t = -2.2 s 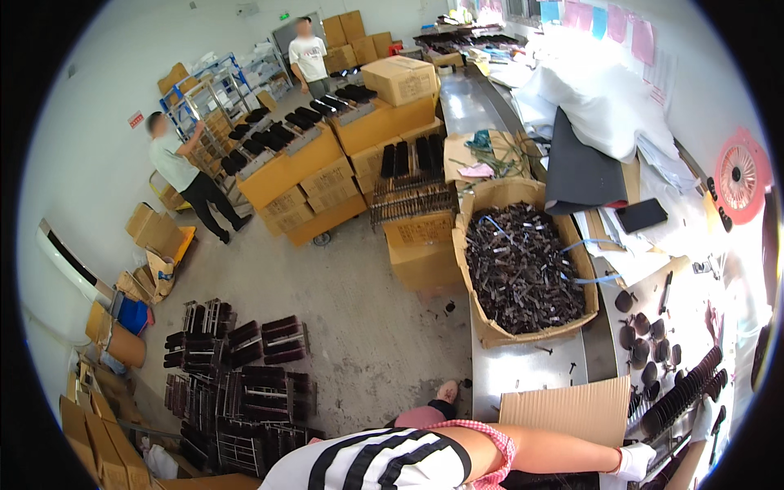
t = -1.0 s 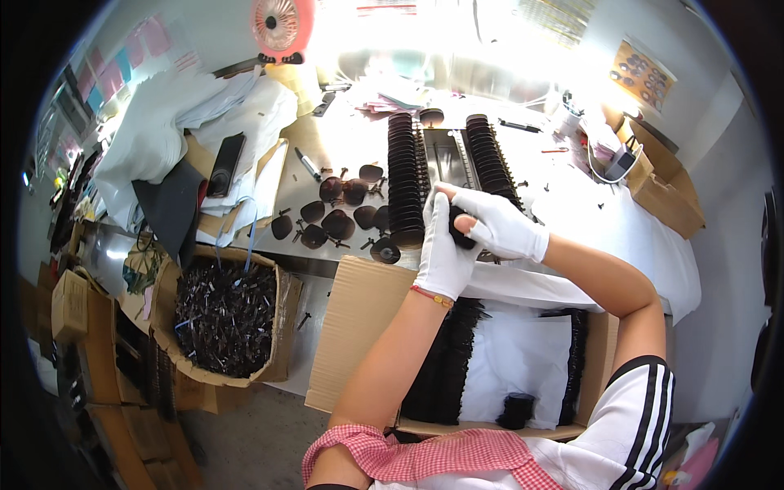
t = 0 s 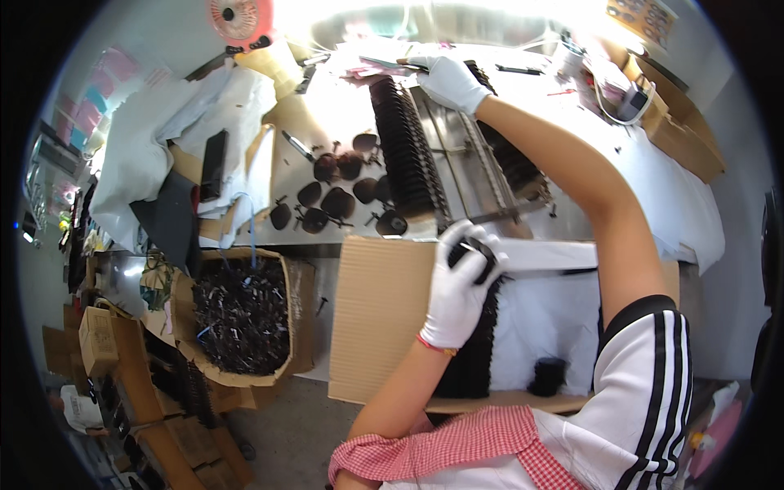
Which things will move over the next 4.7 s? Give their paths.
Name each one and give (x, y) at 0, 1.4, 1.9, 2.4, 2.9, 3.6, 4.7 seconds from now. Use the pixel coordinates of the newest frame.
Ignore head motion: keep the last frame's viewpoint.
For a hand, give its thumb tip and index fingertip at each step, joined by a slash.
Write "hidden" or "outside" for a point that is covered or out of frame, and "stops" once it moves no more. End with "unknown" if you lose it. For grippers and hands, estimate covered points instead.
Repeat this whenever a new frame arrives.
white paper sheet: (655, 196) (655, 196) (655, 196) (655, 196) (612, 183) (632, 204) (577, 325)
left hand: (477, 253)/(469, 222) (545, 325)/(537, 321) (527, 305)/(518, 286) (504, 271)/(500, 268) (507, 278)/(511, 267) (525, 390)/(531, 373) (518, 370)/(520, 358)
right hand: (425, 78)/(405, 66) (567, 343)/(571, 314) (612, 222)/(608, 215) (590, 191)/(599, 180) (601, 165)/(605, 166) (660, 148)/(647, 144) (542, 346)/(536, 320)

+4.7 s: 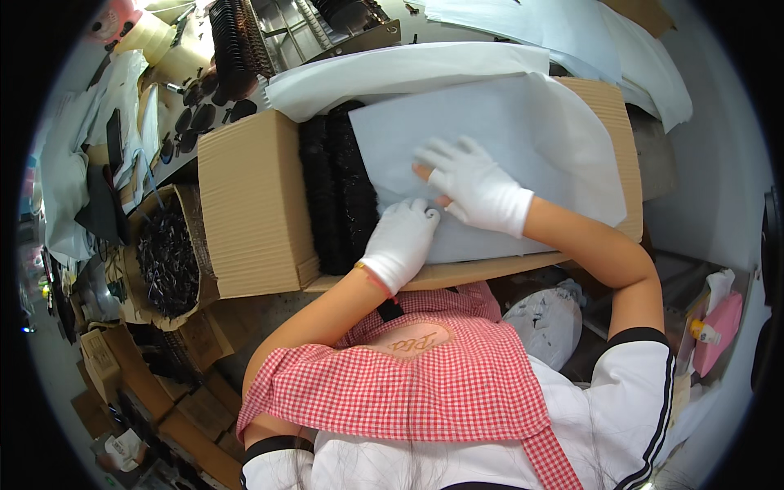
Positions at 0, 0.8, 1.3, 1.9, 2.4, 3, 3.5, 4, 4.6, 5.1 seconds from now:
stack of dark lenses: hidden hidden hidden (234, 71) (298, 40) (251, 57) (290, 44) (278, 24) (280, 39) (279, 45)
left hand: (428, 233)/(430, 218) (291, 123)/(279, 99) (274, 80)/(252, 80) (264, 86)/(257, 87) (259, 58)/(238, 56) (259, 47)/(264, 50) (247, 45)/(228, 41) (242, 37)/(238, 37) (228, 42)/(209, 37) (238, 48)/(231, 43)
right hand: (449, 197)/(428, 166) (425, 204)/(420, 189) (290, 96)/(313, 87) (247, 119)/(234, 55) (299, 64)/(295, 45) (251, 91)/(237, 31) (288, 71)/(285, 48) (267, 58)/(270, 22) (278, 62)/(273, 43) (278, 70)/(267, 51)

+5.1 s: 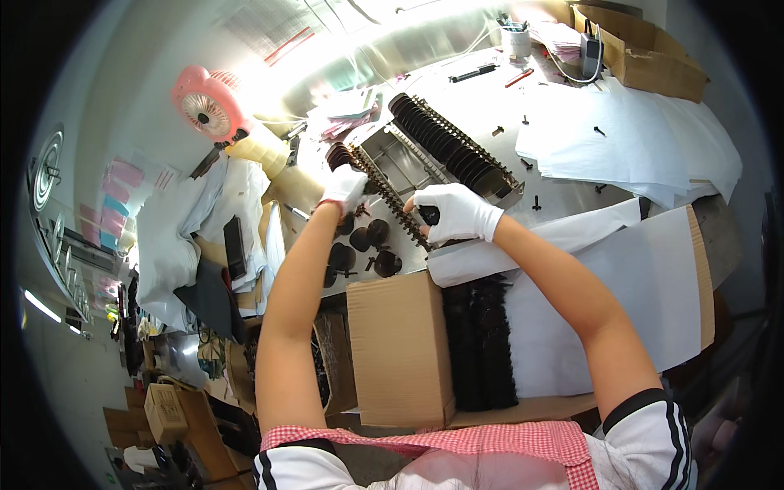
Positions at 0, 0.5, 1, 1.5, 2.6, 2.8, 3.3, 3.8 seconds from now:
stack of dark lenses: (429, 214) (396, 207) (432, 213) (428, 198) (546, 378) (544, 380) (545, 388) (547, 399)
left hand: (364, 187)/(356, 180) (394, 196)/(388, 196) (351, 160)/(328, 128) (349, 154)/(340, 154) (548, 396)/(545, 377) (548, 395)/(537, 383) (546, 384)/(536, 378) (520, 321)/(527, 309)
right hand: (422, 230)/(409, 209) (391, 231)/(380, 176) (428, 236)/(414, 208) (420, 220)/(412, 181) (573, 355)/(559, 324) (557, 368)/(545, 340) (560, 361)/(546, 336) (549, 301)/(538, 287)

